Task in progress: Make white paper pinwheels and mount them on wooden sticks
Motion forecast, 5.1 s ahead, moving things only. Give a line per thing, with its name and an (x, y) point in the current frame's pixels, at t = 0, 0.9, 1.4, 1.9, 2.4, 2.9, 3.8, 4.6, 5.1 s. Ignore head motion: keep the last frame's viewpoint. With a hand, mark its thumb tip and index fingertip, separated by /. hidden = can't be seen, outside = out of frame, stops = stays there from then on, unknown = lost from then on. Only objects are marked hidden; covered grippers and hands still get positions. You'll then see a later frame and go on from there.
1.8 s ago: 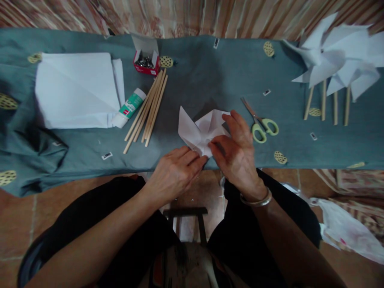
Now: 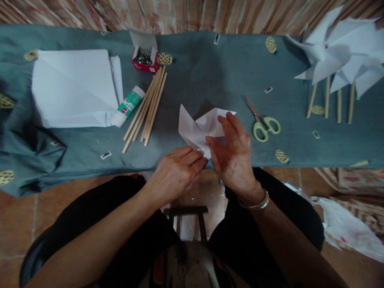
white paper pinwheel: (203, 137) (203, 135) (203, 136) (206, 137) (207, 137) (208, 136) (210, 138) (213, 136) (215, 134)
left hand: (204, 168)/(204, 164) (203, 166)/(203, 164) (201, 164)/(205, 160) (191, 159)/(193, 158) (180, 146)/(187, 132) (182, 140)/(192, 140) (201, 143)/(207, 140) (209, 135)/(213, 130) (207, 133)/(213, 122)
right hand: (211, 145)/(206, 145) (210, 149)/(198, 137) (212, 149)/(200, 141) (219, 148)/(205, 139) (233, 149)/(219, 135) (223, 155)/(217, 154) (228, 149)/(224, 150) (225, 150)/(221, 149) (224, 149)/(222, 150)

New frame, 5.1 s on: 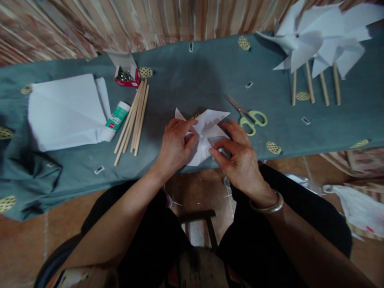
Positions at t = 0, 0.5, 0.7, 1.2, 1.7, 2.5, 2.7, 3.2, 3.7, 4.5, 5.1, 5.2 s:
left hand: (194, 135)/(199, 125) (195, 136)/(200, 124) (195, 135)/(200, 124) (195, 136)/(200, 124) (195, 135)/(200, 123) (196, 135)/(201, 130) (197, 136)/(200, 133) (197, 135)/(201, 135) (198, 135)/(202, 135) (182, 135)/(171, 113) (181, 130)/(176, 121) (180, 128)/(181, 124)
right hand: (212, 149)/(210, 151) (212, 147)/(212, 149) (212, 147)/(211, 149) (211, 147)/(212, 148) (211, 147)/(212, 148) (210, 146)/(207, 141) (211, 147)/(206, 142) (208, 149)/(198, 140) (208, 150)/(197, 137) (205, 155)/(199, 143) (198, 141)/(196, 139) (198, 141)/(196, 140)

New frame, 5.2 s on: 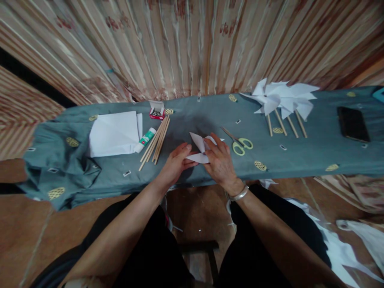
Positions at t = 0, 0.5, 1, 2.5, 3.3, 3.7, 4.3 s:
white paper pinwheel: (203, 152) (204, 151) (204, 146) (210, 150) (220, 150) (220, 151) (231, 152)
left hand: (192, 145)/(192, 143) (198, 147)/(203, 148) (212, 159)/(203, 142) (214, 154)/(205, 139) (223, 154)/(216, 139) (226, 156)/(219, 145) (224, 165)/(219, 139)
right hand: (203, 156)/(201, 155) (207, 161)/(202, 152) (211, 170)/(202, 149) (216, 159)/(216, 142) (223, 152)/(222, 142) (221, 151)/(219, 146) (233, 151)/(232, 147)

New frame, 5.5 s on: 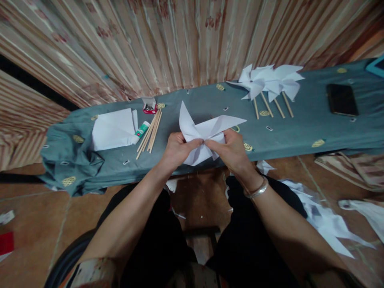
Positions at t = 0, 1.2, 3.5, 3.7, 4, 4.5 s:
white paper pinwheel: (203, 139) (93, 99) (74, 103) (74, 102) (83, 100) (118, 101)
left hand: (205, 141)/(201, 140) (99, 99)/(96, 103) (74, 103)/(80, 102) (74, 102)/(78, 100) (86, 101)/(88, 101) (118, 100)/(123, 105)
right hand: (204, 141)/(205, 133) (194, 135)/(195, 132) unknown

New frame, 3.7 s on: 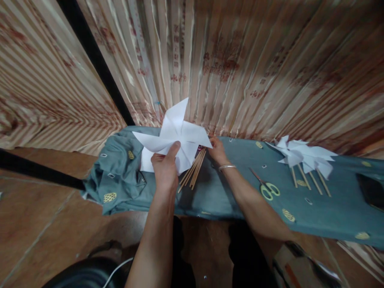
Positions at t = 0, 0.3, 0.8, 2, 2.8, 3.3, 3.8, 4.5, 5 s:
white paper pinwheel: (177, 140) (185, 140) (208, 147) (218, 152) (222, 157) (227, 160) (245, 170) (257, 175) (256, 175)
metal thumbtack: hidden (217, 154) hidden hidden hidden hidden (257, 177) (262, 178) (263, 178)
left hand: (181, 142)/(177, 138) (189, 143)/(185, 140) (212, 148)/(207, 150) (222, 154)/(217, 154) (226, 158)/(221, 157) (232, 163)/(227, 161) (248, 172)/(244, 173) (258, 177)/(256, 179) (257, 177)/(254, 180)
right hand: (205, 143)/(203, 146) (217, 154)/(214, 158) (232, 174)/(230, 176) (234, 178)/(230, 177) (234, 180)/(229, 180) (247, 178)/(242, 177) (259, 180)/(256, 178) (263, 180)/(267, 179) (264, 181)/(267, 180)

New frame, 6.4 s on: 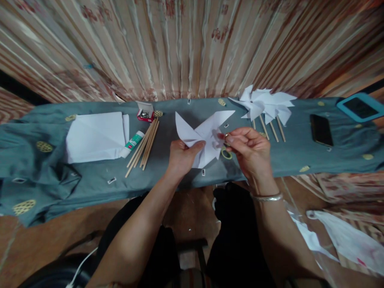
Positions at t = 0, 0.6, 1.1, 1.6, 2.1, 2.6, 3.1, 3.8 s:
white paper pinwheel: (204, 140) (209, 143) (209, 142) (209, 143) (209, 144) (208, 146) (207, 147) (204, 147)
metal thumbtack: (226, 137) (222, 139) (213, 145) (212, 146) (212, 146) (211, 148) (211, 150) (207, 151)
left hand: (206, 143)/(203, 140) (210, 145)/(209, 144) (209, 144)/(207, 144) (211, 146)/(208, 147) (210, 146)/(209, 147) (209, 148)/(209, 149) (210, 151)/(209, 147) (208, 152)/(205, 149)
right hand: (226, 137)/(233, 136) (222, 141)/(229, 139) (214, 148)/(218, 147) (213, 148)/(217, 148) (212, 149)/(217, 149) (210, 151)/(217, 149) (209, 152)/(216, 149) (207, 152)/(228, 120)

